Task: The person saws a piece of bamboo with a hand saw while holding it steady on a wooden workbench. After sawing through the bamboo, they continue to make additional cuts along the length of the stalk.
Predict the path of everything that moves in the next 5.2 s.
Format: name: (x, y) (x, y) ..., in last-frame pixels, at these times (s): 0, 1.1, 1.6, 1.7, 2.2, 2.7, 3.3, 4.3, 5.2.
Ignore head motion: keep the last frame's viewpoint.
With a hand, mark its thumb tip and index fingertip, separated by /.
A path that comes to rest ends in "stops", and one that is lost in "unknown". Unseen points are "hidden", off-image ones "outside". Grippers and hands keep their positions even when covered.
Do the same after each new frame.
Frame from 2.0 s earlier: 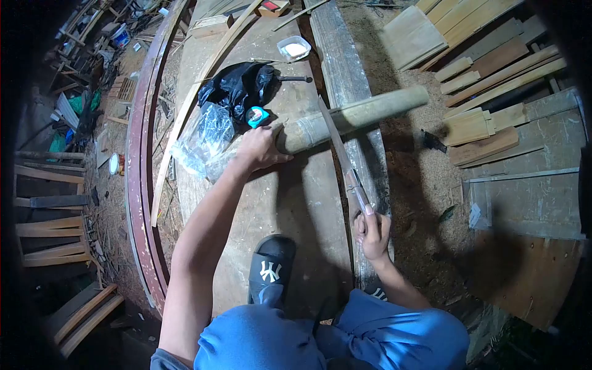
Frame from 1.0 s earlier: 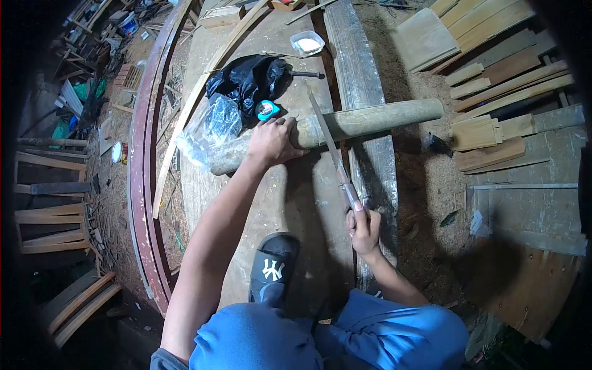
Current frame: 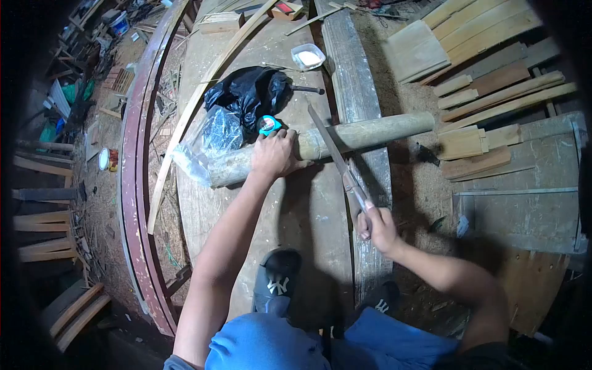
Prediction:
hand saw: (343, 168) (338, 159) (336, 164) (333, 156) (329, 144) (328, 147) (336, 174) (341, 164) (339, 169)
right hand: (367, 200)/(363, 227) (351, 180)/(350, 209) (350, 193)/(348, 220) (347, 180)/(346, 206) (343, 171)/(340, 199) (342, 171)/(339, 200) (352, 212)/(350, 240) (359, 200)/(351, 228) (356, 213)/(358, 194)

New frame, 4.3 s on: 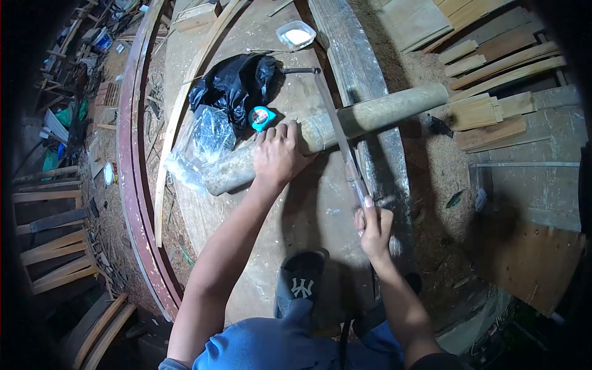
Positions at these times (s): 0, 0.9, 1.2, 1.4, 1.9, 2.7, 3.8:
bamboo pole: (326, 130) (324, 129) (324, 128) (324, 128) (322, 130) (326, 138) (324, 143)
hand saw: (346, 154) (345, 159) (343, 158) (345, 160) (344, 156) (334, 148) (346, 173)
left hand: (313, 151)/(293, 124) (319, 150)/(292, 122) (322, 148)/(288, 121) (320, 152)/(291, 125) (315, 153)/(295, 127) (320, 159)/(301, 127) (322, 165)/(294, 138)
right hand: (371, 194)/(364, 226) (368, 210)/(369, 187) (378, 207)/(369, 184) (378, 209)/(370, 184) (372, 201)/(365, 182) (357, 182)/(353, 161) (365, 221)/(365, 244)

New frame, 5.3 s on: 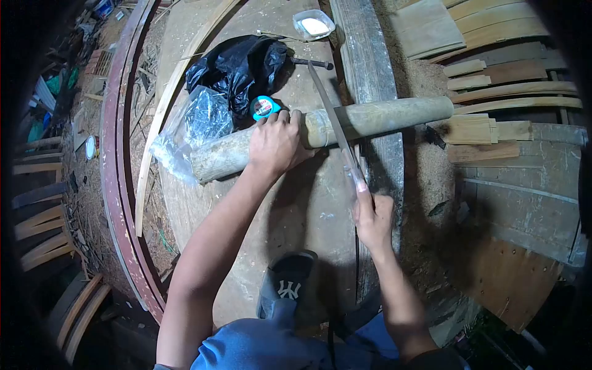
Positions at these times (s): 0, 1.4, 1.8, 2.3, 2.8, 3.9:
hand saw: (343, 145) (343, 152) (342, 145) (346, 161) (343, 136) (339, 132)
right hand: (360, 184)/(359, 216) (361, 196)/(358, 227) (355, 178)/(354, 214) (359, 201)/(360, 234) (360, 163)/(363, 190) (354, 164)/(354, 195)

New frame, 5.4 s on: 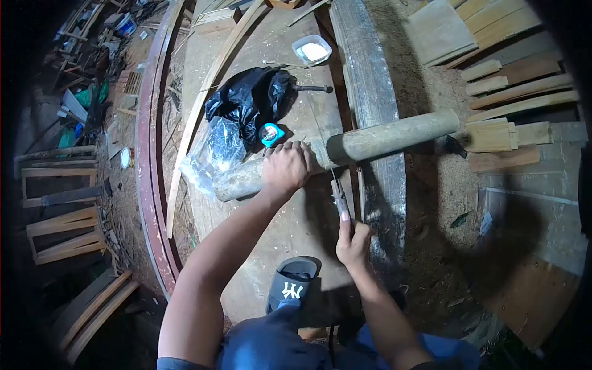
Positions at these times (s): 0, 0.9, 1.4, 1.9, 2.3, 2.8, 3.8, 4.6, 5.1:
hand saw: (334, 176) (338, 176) (338, 188) (340, 185) (339, 180) (344, 192) (337, 175) (341, 186) (343, 187)
left hand: (304, 144)/(297, 150) (300, 144)/(292, 143) (297, 140)/(294, 149) (303, 144)/(296, 145) (310, 149)/(302, 142) (309, 148)/(302, 145) (307, 142)/(301, 140) stops
right hand: (342, 211)/(342, 229) (353, 209)/(351, 227) (353, 229)/(354, 255) (357, 218)/(358, 248) (354, 215)/(355, 241) (362, 230)/(361, 257) (353, 214)/(356, 244) (357, 225)/(361, 255) (362, 234)/(361, 261)

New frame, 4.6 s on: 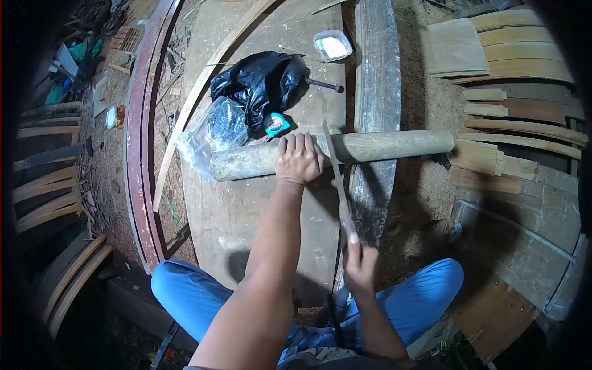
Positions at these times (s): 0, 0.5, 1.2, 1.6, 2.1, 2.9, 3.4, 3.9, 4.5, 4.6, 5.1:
hand saw: (340, 192) (342, 194) (332, 150) (335, 161) (332, 155) (341, 190) (341, 185) (339, 180) (333, 153) stops
right hand: (350, 232)/(348, 255) (353, 239)/(347, 260) (340, 175)/(338, 200) (346, 186)/(344, 218) (340, 179)/(336, 205) (352, 232)/(346, 256) (352, 226)/(347, 252) (349, 224)/(346, 247) (342, 178)/(342, 205) (339, 176)/(338, 203) (338, 171)/(335, 194)

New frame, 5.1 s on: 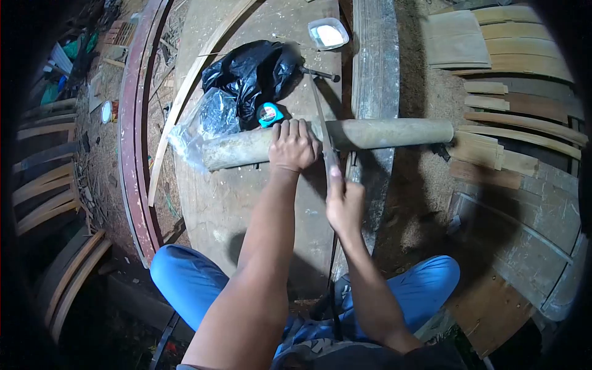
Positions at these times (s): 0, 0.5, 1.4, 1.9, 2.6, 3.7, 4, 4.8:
hand saw: (327, 142) (338, 166) (330, 169) (328, 151) (332, 183) (327, 148) (333, 182) (329, 156)
right hand: (332, 164)/(329, 188) (342, 216)/(345, 233) (343, 209)/(333, 231) (338, 189)/(333, 205) (340, 228)/(333, 251) (330, 187)/(331, 199) (343, 233)/(333, 252) (341, 192)/(329, 208)

